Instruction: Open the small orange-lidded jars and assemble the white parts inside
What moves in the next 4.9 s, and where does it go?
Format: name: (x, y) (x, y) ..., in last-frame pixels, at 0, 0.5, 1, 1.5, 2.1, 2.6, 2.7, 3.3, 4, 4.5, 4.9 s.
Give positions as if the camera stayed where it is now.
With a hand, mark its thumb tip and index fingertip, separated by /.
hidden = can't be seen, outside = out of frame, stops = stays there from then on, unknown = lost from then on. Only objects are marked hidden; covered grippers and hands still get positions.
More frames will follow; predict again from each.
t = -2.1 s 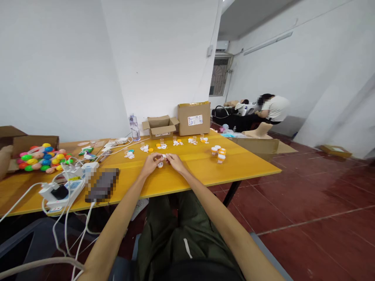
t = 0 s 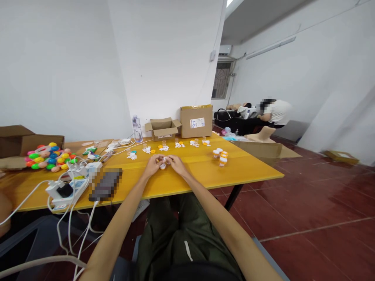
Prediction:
left hand: (165, 161)/(166, 159) (165, 162)/(168, 159) (165, 160)/(167, 159) (160, 160)/(163, 158) (158, 161)/(161, 160) (157, 160)/(161, 158) (156, 159)/(160, 157) (156, 159)/(161, 158) (158, 163)/(161, 161) (163, 166)/(162, 165) (165, 166)/(162, 166)
right hand: (164, 159)/(163, 163) (165, 157)/(166, 165) (166, 155)/(166, 164) (168, 157)/(170, 161) (171, 160)/(170, 161) (159, 168)/(160, 167) (159, 168)/(159, 166) (159, 167)/(161, 168) (161, 165)/(163, 167) stops

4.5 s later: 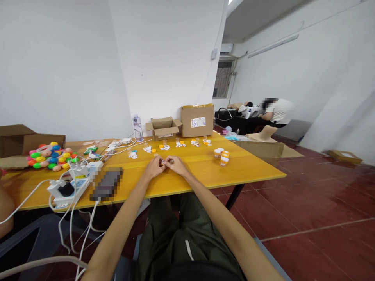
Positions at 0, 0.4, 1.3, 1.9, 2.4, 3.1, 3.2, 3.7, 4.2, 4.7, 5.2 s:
right hand: (161, 164)/(163, 166) (161, 163)/(163, 166) (162, 164)/(164, 165) (163, 167)/(164, 168) (166, 164)/(164, 165) (165, 165)/(164, 167) (165, 165)/(164, 167) (166, 164)/(164, 165) (175, 158)/(172, 160) (174, 160)/(172, 162) (165, 165)/(162, 167)

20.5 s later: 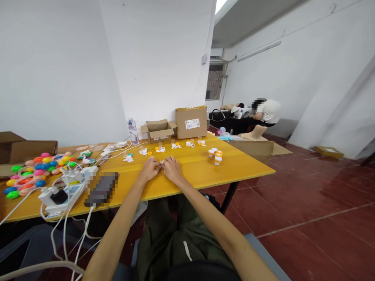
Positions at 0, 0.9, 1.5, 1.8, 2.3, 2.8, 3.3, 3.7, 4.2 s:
left hand: (159, 167)/(162, 168) (159, 166)/(161, 168) (158, 163)/(160, 166) (150, 160)/(153, 158) (154, 165)/(154, 158) (158, 166)/(154, 160) (157, 167)/(158, 167) (158, 168)/(161, 170) (152, 162)/(156, 157)
right hand: (163, 167)/(160, 168) (163, 163)/(162, 166) (167, 158)/(163, 163) (168, 158)/(165, 162) (165, 161)/(161, 162) (165, 162)/(160, 163) (166, 162)/(162, 163) (169, 162)/(167, 164) (163, 162)/(162, 162)

